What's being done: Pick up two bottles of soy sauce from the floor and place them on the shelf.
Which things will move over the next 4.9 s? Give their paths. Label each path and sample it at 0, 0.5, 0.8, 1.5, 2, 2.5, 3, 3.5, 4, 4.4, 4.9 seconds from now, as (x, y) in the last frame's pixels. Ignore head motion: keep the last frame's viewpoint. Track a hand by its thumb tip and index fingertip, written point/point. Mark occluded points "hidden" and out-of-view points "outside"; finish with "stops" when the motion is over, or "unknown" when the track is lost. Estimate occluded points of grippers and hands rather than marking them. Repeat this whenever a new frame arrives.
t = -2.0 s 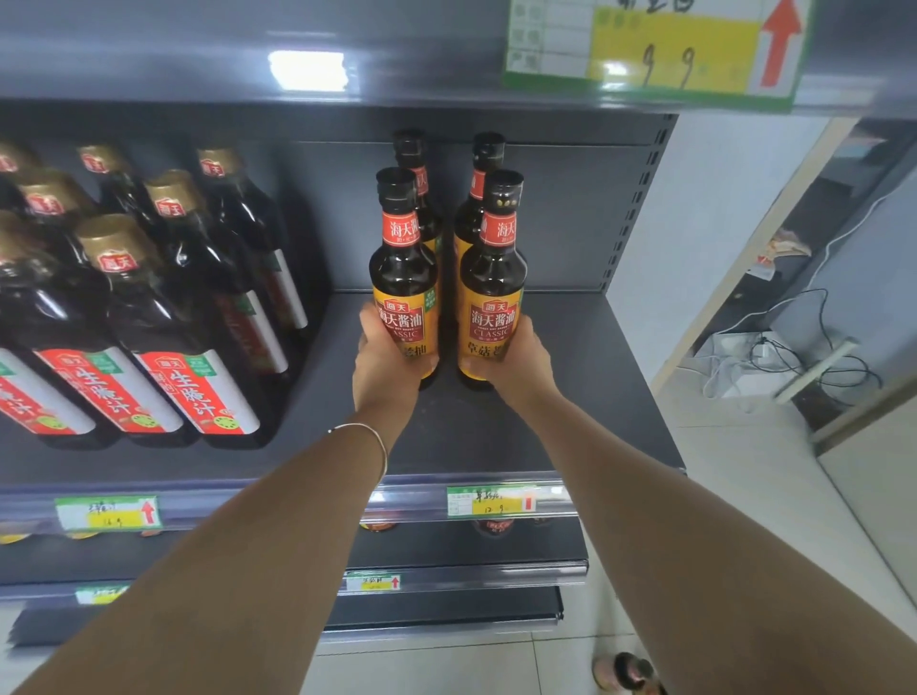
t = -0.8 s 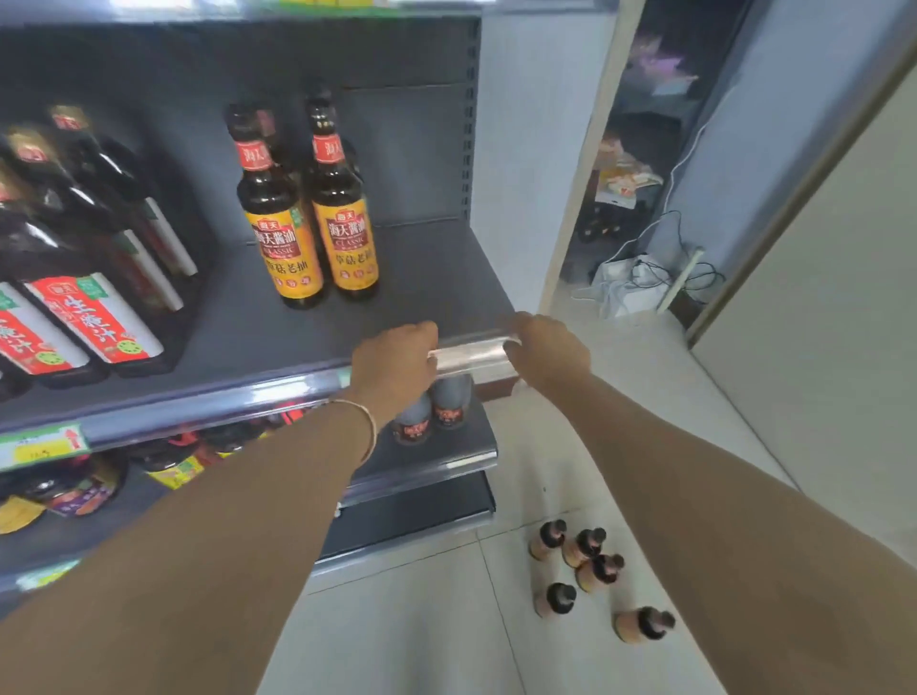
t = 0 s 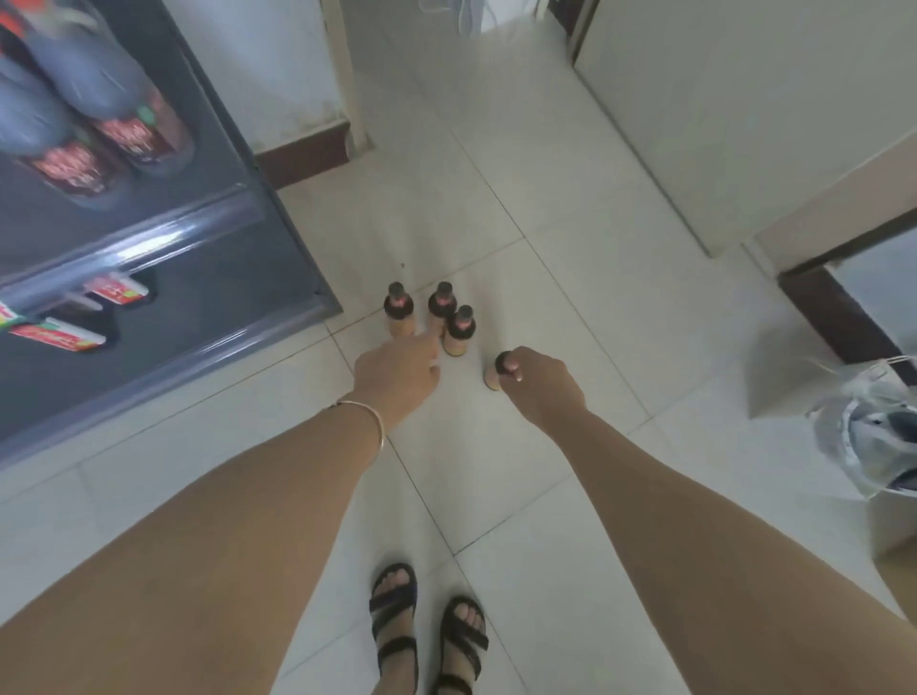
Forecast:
soy sauce bottle with yellow label: (405, 367) (405, 367) (411, 365) (451, 374) (435, 397) (326, 271) hidden hidden hidden hidden hidden
soy sauce bottle with yellow label: (500, 368) (500, 368) (500, 368) (505, 371) (495, 410) (450, 261) hidden hidden hidden hidden outside
left hand: (432, 358)/(433, 354) (415, 395)/(394, 362) (427, 382)/(406, 358) (464, 383)/(449, 362) (452, 406)/(432, 383) (373, 283)/(340, 243) unknown
right hand: (511, 376)/(503, 366) (460, 403)/(462, 391) (445, 395)/(449, 386) (485, 371)/(518, 360) (483, 410)/(508, 396) (424, 268)/(469, 238) unknown

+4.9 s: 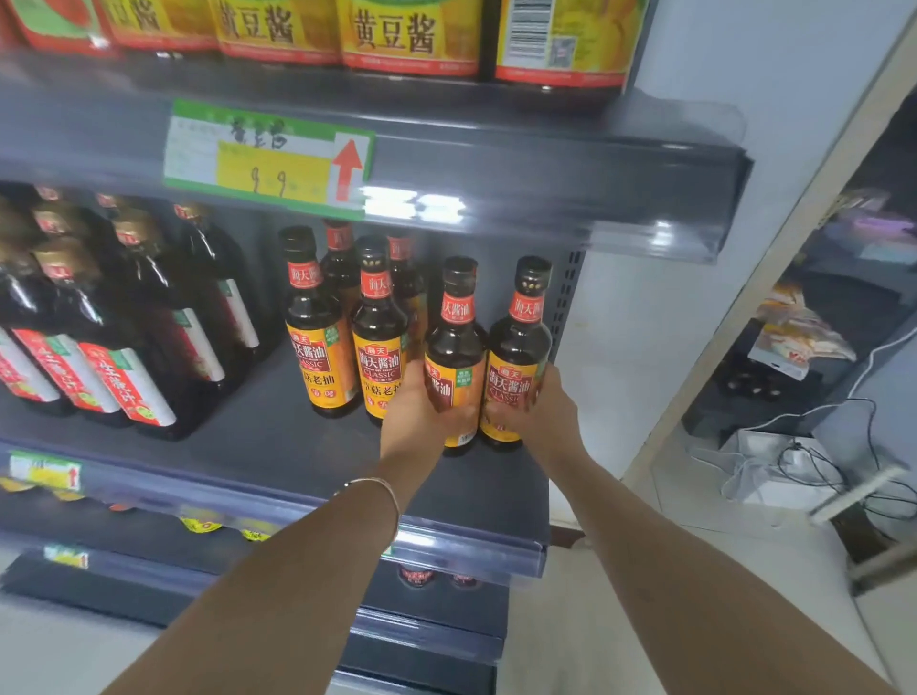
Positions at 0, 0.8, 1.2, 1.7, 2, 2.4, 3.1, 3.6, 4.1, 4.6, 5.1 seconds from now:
soy sauce bottle with yellow label: (454, 361) (486, 319) (475, 308) (488, 305) (481, 296) (481, 296) (487, 293) (483, 292) (483, 292) hidden hidden
soy sauce bottle with yellow label: (514, 358) (535, 345) (532, 339) (532, 339) (490, 342) (465, 341) (459, 335) stops
left hand: (476, 410)/(445, 369) (493, 388)/(465, 345) (484, 375)/(450, 336) (489, 373)/(458, 331) (454, 377)/(453, 359) (475, 412)/(438, 359) (473, 406)/(441, 356) (471, 404)/(428, 351) (462, 527)/(461, 496) outside outside
right hand: (482, 407)/(521, 367) (505, 390)/(539, 354) (502, 386)/(537, 351) (500, 383)/(536, 349) (460, 392)/(493, 353) (493, 395)/(485, 365) (475, 358)/(491, 320) (478, 371)/(505, 332) (546, 517)/(563, 496) outside outside

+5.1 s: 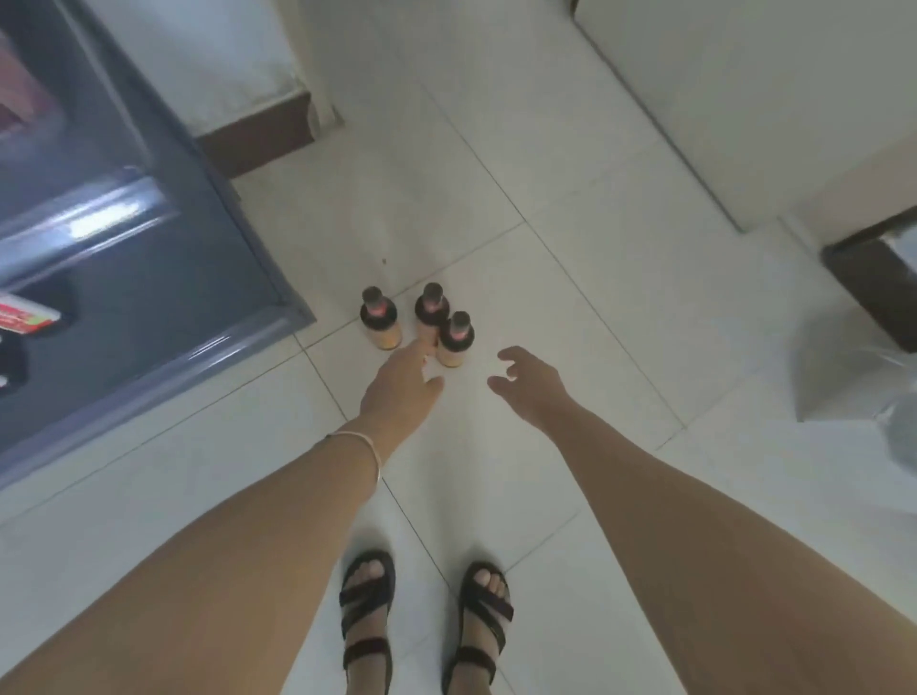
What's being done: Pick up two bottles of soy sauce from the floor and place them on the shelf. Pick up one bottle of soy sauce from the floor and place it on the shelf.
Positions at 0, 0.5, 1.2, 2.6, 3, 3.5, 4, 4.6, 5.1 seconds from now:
soy sauce bottle with yellow label: (431, 311) (430, 312) (438, 377) hidden hidden hidden hidden hidden hidden
soy sauce bottle with yellow label: (454, 338) (455, 339) (503, 379) hidden hidden hidden hidden hidden hidden
left hand: (439, 374)/(434, 350) (433, 324)/(420, 289) (450, 376)/(444, 355) unknown
right hand: (492, 376)/(500, 353) (434, 357)/(461, 326) (487, 387)/(512, 363) unknown

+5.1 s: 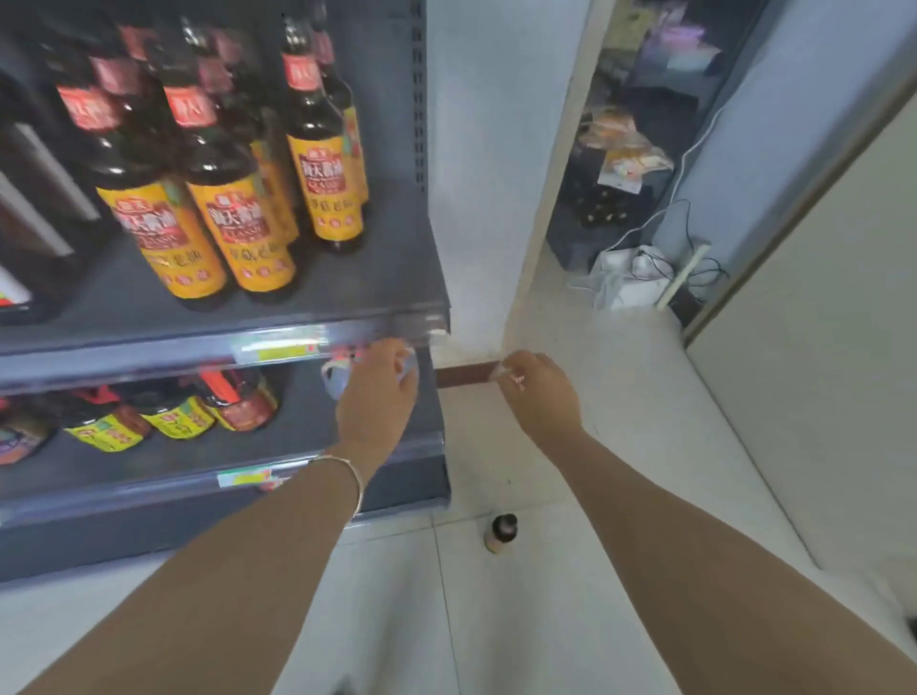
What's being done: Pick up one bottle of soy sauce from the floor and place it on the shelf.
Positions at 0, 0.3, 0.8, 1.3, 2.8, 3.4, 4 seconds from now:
soy sauce bottle with yellow label: (500, 532) (500, 532) (500, 532) (506, 559) (480, 272) (358, 209) (349, 219)
left hand: (414, 374)/(411, 367) (493, 488)/(488, 479) (484, 548)/(483, 545) (509, 568)/(505, 542) (560, 243)/(492, 214) (278, 206)/(276, 173) (327, 205)/(307, 175)
right hand: (511, 379)/(509, 367) (562, 492)/(560, 481) (515, 532)/(516, 515) (518, 546)/(520, 539) (462, 342)/(495, 283) (316, 250)/(355, 201) (313, 259)/(348, 217)

